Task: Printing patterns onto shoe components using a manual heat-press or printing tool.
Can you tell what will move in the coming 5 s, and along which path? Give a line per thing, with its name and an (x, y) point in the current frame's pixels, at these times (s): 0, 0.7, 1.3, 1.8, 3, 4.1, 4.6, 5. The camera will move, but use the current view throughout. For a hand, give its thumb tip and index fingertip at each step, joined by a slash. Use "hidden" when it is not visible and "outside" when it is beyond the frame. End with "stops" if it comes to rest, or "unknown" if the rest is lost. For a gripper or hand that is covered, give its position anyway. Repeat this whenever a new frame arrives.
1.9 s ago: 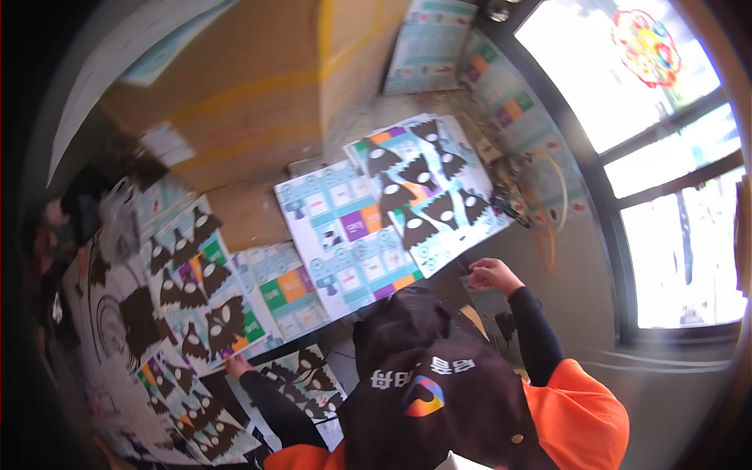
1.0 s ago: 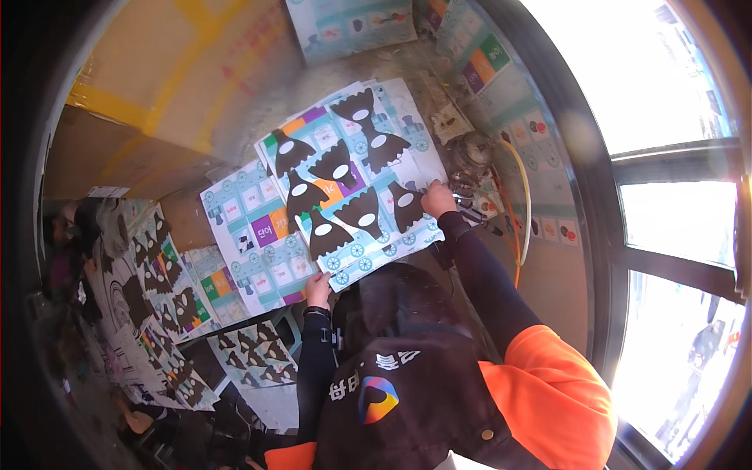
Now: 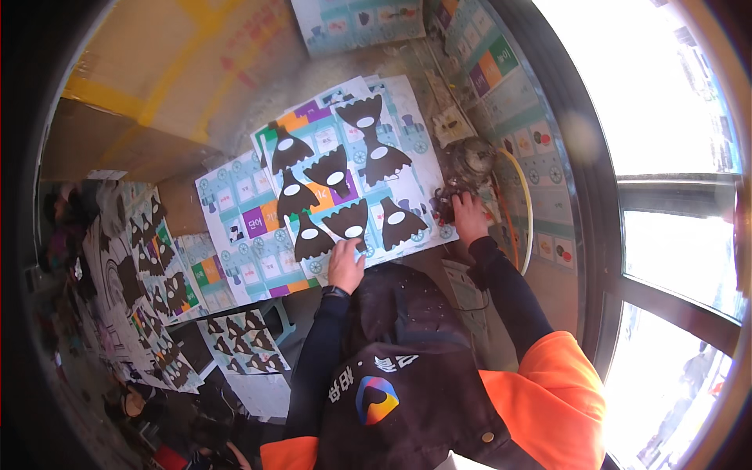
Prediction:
printed sheet carrying nine brown shoe pieces: (161, 261) (161, 261) (161, 261) (161, 261) (163, 269) (163, 258) (142, 282) (142, 290)
black spray gun with hoses: (449, 206) (444, 222) (463, 198) (462, 199) (426, 220) (412, 212) stops
left hand: (363, 257)/(357, 241) (390, 245)/(392, 211) (376, 236)/(369, 223) (365, 233)/(352, 221) (197, 319)/(206, 314) (197, 312)/(192, 307) (190, 360)/(179, 355) (192, 375)/(183, 368)
right hand: (460, 216)/(456, 199) (448, 240)/(441, 230) (465, 215)/(466, 198) (466, 217)/(468, 201) (408, 235)/(402, 217) (319, 274)/(314, 261) (181, 235)/(176, 257) (182, 244)/(180, 255)

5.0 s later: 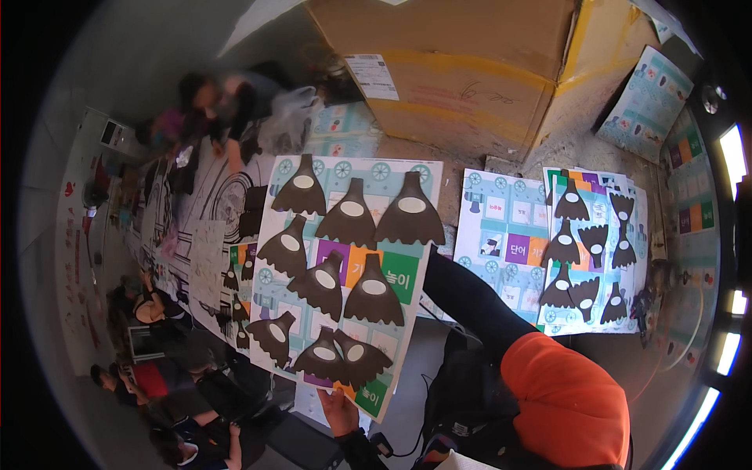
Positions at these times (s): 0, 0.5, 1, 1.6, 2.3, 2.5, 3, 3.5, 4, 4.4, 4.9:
printed sheet carrying nine brown shoe pieces: (341, 276) (343, 274) (330, 270) (331, 249) (308, 262) (287, 254) (341, 264) (343, 264) (337, 260) (334, 271) (340, 267)
brown scalloped shoe piece: hidden hidden (443, 190) (551, 250) (420, 227) (442, 233) (442, 233) (442, 233) (430, 235) (407, 198) (402, 183)
left hand: (342, 391)/(323, 374) (339, 385)/(321, 367) (351, 358)/(331, 343) (359, 319)/(346, 311) (304, 390)/(287, 373) (297, 414)/(278, 391) (325, 394)/(302, 372) (332, 389)/(308, 369) (345, 359)/(327, 347) (370, 348)/(357, 337) (378, 330)/(368, 321)
right hand: (391, 230)/(375, 239) (410, 215)/(400, 215) (448, 199)/(450, 190) (569, 275)/(573, 255) (432, 237)/(429, 215) (417, 227)/(433, 214) (392, 173)/(346, 173) (386, 172)/(360, 184) (445, 228)/(445, 211) (419, 190)/(418, 178) (297, 284)/(289, 273)

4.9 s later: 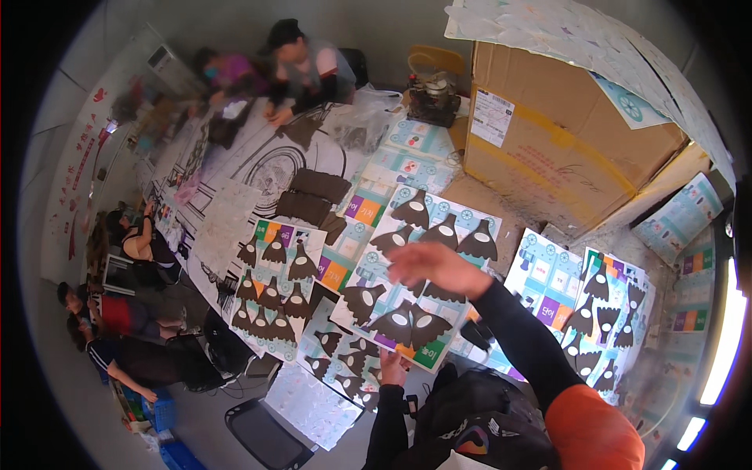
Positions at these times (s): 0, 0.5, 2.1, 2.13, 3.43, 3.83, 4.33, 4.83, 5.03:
printed sheet carrying nine brown shoe pieces: (417, 276) (429, 272) (446, 256) stops
left hand: (399, 351)/(390, 340) (394, 343)/(386, 332) (539, 377)/(540, 364) (545, 375)/(548, 360) (577, 383)/(596, 361) (577, 383)/(597, 360) unknown
right hand: (404, 272)/(392, 261) (579, 374)/(575, 365) (606, 397)/(619, 382) (607, 396)/(619, 382) (605, 394)/(603, 388) stops

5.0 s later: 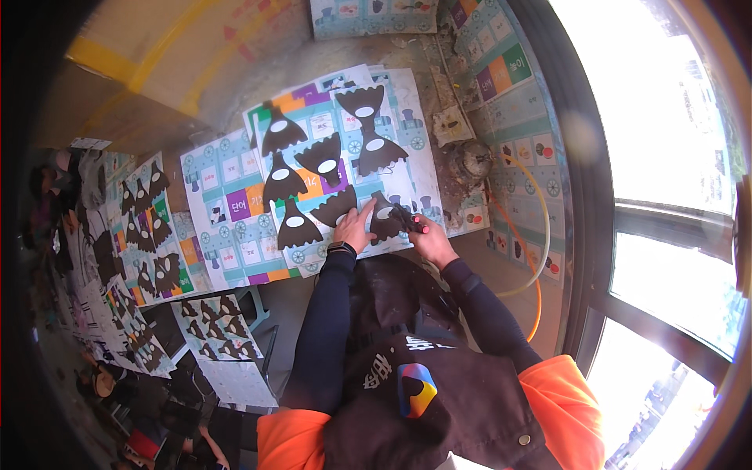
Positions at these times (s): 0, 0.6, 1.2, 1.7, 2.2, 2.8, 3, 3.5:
black spray gun with hoses: (404, 219) (410, 221) (404, 227) (381, 240) (364, 234) (365, 235) (360, 233) (370, 238)
brown scalloped shoe piece with white oval: (335, 207) (335, 207) (350, 215) (337, 216) stops
left hand: (372, 237)/(374, 199) (370, 237)/(368, 202) (359, 231)/(354, 225) (334, 213)/(326, 209) (325, 225)/(326, 210) stops
right hand: (411, 234)/(410, 224) (419, 238)/(416, 229) (404, 247)/(397, 234) (381, 258)/(381, 249) (365, 249)/(366, 240) (367, 245)/(369, 243) (364, 243)/(366, 237) (373, 248)/(376, 238)

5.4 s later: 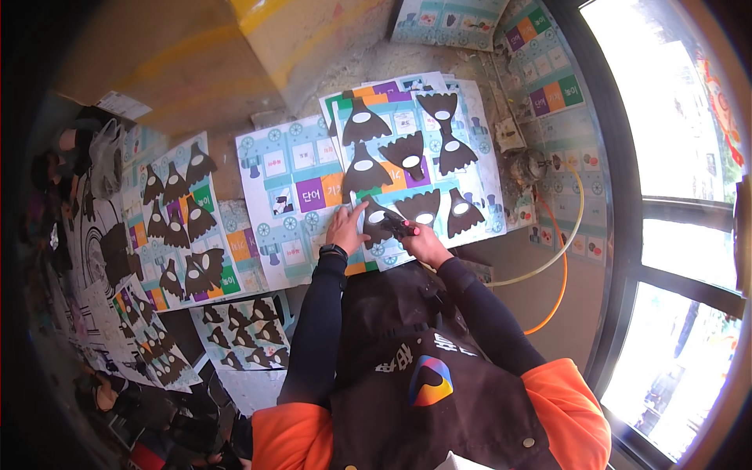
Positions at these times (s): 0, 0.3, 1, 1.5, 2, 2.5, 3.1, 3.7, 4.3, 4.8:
black spray gun with hoses: (397, 226) (395, 219) (411, 227) (500, 173) (488, 156) (475, 156) (469, 160) (473, 161) (478, 161) (495, 160)
left hand: (366, 238)/(366, 202) (365, 239)/(365, 202) (367, 237)/(366, 202) (413, 190)/(406, 170) (435, 174)/(424, 174) (429, 172)/(421, 156) (429, 175)/(422, 150) (429, 174)/(423, 151) (429, 175)/(423, 152) (425, 171)/(420, 165)
right hand: (402, 239)/(399, 233) (400, 233)/(399, 224) (413, 241)/(411, 232) (501, 191)/(496, 188) (488, 173)/(484, 168) (477, 172)/(473, 167) (473, 169)/(472, 175) (474, 170)/(472, 172) (478, 170)/(476, 172) (496, 176)/(490, 170)

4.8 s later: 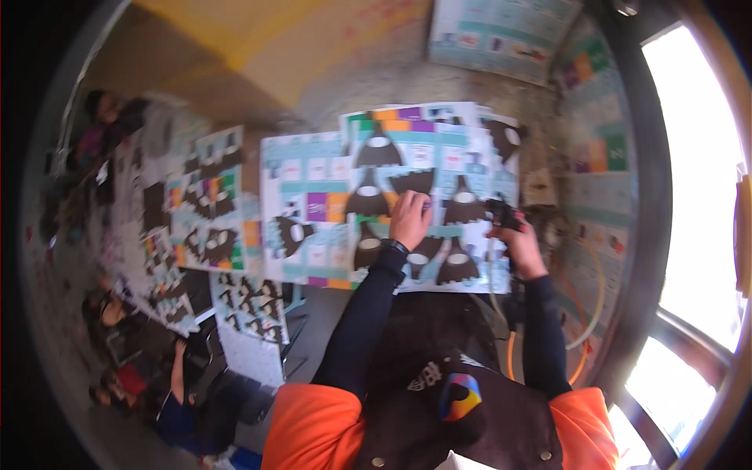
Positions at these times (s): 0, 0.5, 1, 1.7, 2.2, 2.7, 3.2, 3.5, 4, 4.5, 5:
black spray gun with hoses: (503, 216) (500, 250) (503, 253) (470, 232) (433, 206) (436, 208) (441, 217) (444, 217) (440, 219) (392, 204) (386, 201)
brown scalloped shoe piece with white oval: (291, 235) (301, 231) (311, 207) (424, 136) stops
left hand: (430, 209)/(425, 202) (307, 247)/(289, 246) (305, 204)/(306, 195) (390, 193)/(392, 178) (392, 198)/(399, 181) (389, 198)/(398, 181) (388, 197)/(398, 180) (382, 203)/(389, 189) (365, 213)/(358, 195) (365, 213)/(364, 179) (367, 214)/(365, 177)
right hand: (498, 234)/(495, 225) (498, 268)/(493, 251) (496, 275)/(492, 257) (470, 252)/(464, 238) (435, 219)/(432, 219) (437, 223)/(436, 227) (442, 228)/(443, 233) (439, 235)/(439, 234) (440, 237)/(440, 238) (389, 225)/(392, 214) (387, 214)/(388, 210)

